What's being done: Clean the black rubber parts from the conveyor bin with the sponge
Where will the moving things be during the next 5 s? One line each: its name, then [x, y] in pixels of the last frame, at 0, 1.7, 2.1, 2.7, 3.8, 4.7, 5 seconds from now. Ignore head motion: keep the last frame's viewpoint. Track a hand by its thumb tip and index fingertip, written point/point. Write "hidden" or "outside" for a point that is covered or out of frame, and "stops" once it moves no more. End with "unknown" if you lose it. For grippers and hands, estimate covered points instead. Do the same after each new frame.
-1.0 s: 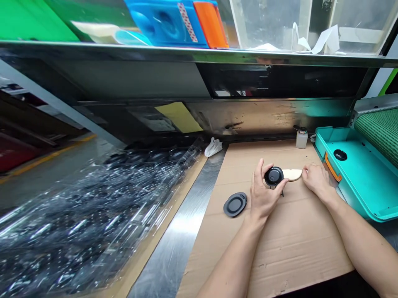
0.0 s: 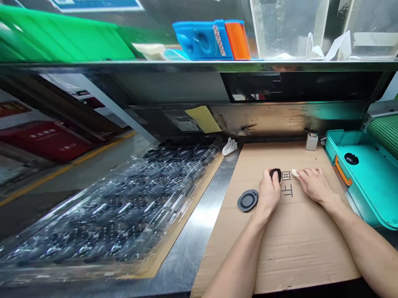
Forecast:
black oval rubber part: [275, 175] hidden hidden [238, 209] stops
black oval rubber part: hidden outside [358, 144] [278, 172] [280, 177] [277, 174] [273, 172]
cream half-round sponge: [295, 173] hidden hidden [297, 181] [287, 173] [298, 172] [298, 174]
left hand: [278, 171]/[278, 171] outside [376, 155]/[357, 134] [283, 172]/[276, 164] [280, 170]/[289, 167] [273, 167]/[279, 166] [268, 169]/[276, 164]

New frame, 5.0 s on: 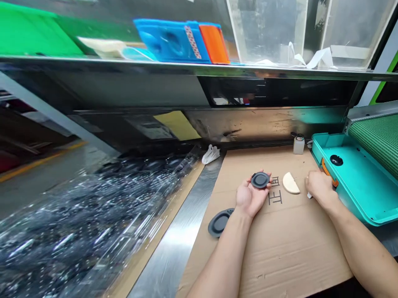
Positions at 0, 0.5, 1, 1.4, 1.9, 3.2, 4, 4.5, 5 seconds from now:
black oval rubber part: [260, 180] [272, 191] [278, 199] [280, 201] [279, 200] [276, 184] [272, 184] [261, 181] [256, 180]
small white cloth: [310, 194] hidden hidden hidden hidden [276, 181] hidden hidden hidden
left hand: [254, 176]/[263, 170] [267, 179]/[281, 187] [277, 179]/[286, 203] [279, 180]/[286, 205] [278, 179]/[286, 202] [268, 177]/[281, 173] [263, 177]/[273, 173] [253, 178]/[261, 171] [247, 176]/[260, 172]
right hand: [307, 177]/[309, 176] [282, 184]/[281, 189] [283, 190]/[283, 197] [283, 192]/[284, 197] [283, 191]/[284, 196] [277, 185]/[275, 187] [294, 173]/[292, 177] [294, 189]/[287, 184] [292, 191]/[286, 188]

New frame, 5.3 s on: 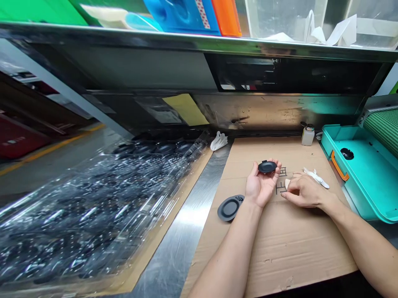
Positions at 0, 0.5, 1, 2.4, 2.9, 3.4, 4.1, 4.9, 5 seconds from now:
black oval rubber part: [267, 167] [277, 170] [277, 172] hidden hidden [257, 153] stops
black oval rubber part: hidden hidden hidden outside outside [303, 163] [271, 171] [273, 171] [278, 172]
cream half-round sponge: [288, 183] hidden hidden hidden hidden hidden [297, 177] [314, 198] [314, 198]
small white cloth: [316, 177] [316, 177] [316, 177] [316, 177] [316, 177] [316, 177] [316, 177] [320, 187] [315, 176]
left hand: [257, 162]/[269, 160] [288, 174]/[264, 151] [289, 174]/[265, 152] [334, 130]/[326, 115] outside [306, 160]/[305, 157] [264, 167]/[274, 163] [265, 165]/[277, 164] [270, 163]/[283, 167]
right hand: [285, 195]/[292, 199] [292, 183]/[290, 182] [291, 183]/[291, 182] [285, 186]/[286, 183] unknown

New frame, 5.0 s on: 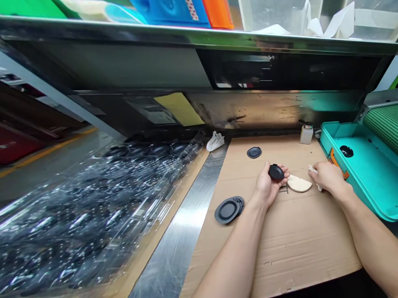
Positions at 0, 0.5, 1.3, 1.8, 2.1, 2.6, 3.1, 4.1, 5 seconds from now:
black oval rubber part: [276, 172] [294, 183] [285, 175] [287, 179] [289, 182] [289, 183] [291, 181] [282, 175] [285, 172]
small white cloth: [314, 175] [312, 135] [305, 120] hidden hidden hidden hidden [283, 174] [283, 178]
left hand: [268, 163]/[281, 166] [293, 166]/[302, 176] [279, 160]/[293, 170] [283, 162]/[294, 176] [287, 165]/[296, 183] [287, 166]/[297, 185] [288, 166]/[298, 184] [279, 162]/[285, 172] [283, 163]/[288, 174]
right hand: [311, 170]/[315, 173] [313, 136]/[310, 133] [303, 122]/[303, 123] [292, 170]/[292, 176] [294, 174]/[294, 178] [294, 175]/[294, 179] [293, 173]/[293, 178] [285, 177]/[283, 178] [288, 178]/[283, 179]

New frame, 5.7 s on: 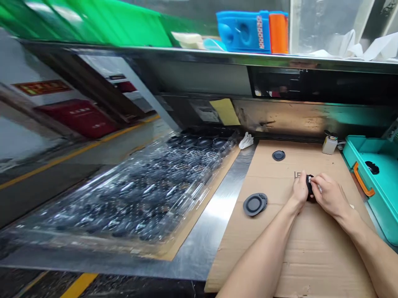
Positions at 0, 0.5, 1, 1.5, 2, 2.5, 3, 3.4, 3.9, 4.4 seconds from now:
black oval rubber part: [310, 186] [297, 172] [297, 172] [298, 175] [299, 175] [302, 177] [303, 175] [301, 178] [300, 182] [295, 176]
cream half-round sponge: [340, 205] [331, 203] [310, 180] [308, 171] [311, 171] [316, 176] [311, 171] [304, 182] [305, 180] [322, 181]
small white cloth: [311, 180] [342, 185] stops
left hand: [304, 168]/[311, 181] [285, 162]/[301, 165] [291, 166]/[298, 162] [295, 168]/[304, 164] [295, 169]/[303, 166] [299, 170]/[308, 166] [297, 170]/[306, 166] [299, 171]/[309, 170] [299, 172]/[308, 171] [288, 168]/[297, 166]
right hand: [312, 183]/[308, 185] [332, 205]/[329, 195] [310, 188]/[308, 183] [301, 184]/[297, 177] [308, 182]/[304, 175] [308, 184]/[313, 169] [308, 181]/[306, 169] [308, 182]/[303, 176] [309, 180]/[306, 175] [326, 173]/[323, 174]

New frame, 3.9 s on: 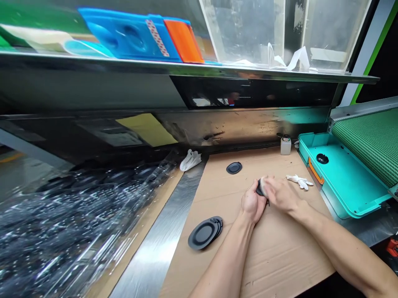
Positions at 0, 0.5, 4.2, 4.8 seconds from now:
cream half-round sponge: [264, 185] [282, 180] [287, 179] [287, 179]
left hand: [257, 178]/[267, 174] [244, 177]/[254, 173] outside outside/[295, 292]
right hand: [268, 184]/[265, 179] [283, 172]/[282, 173] unknown

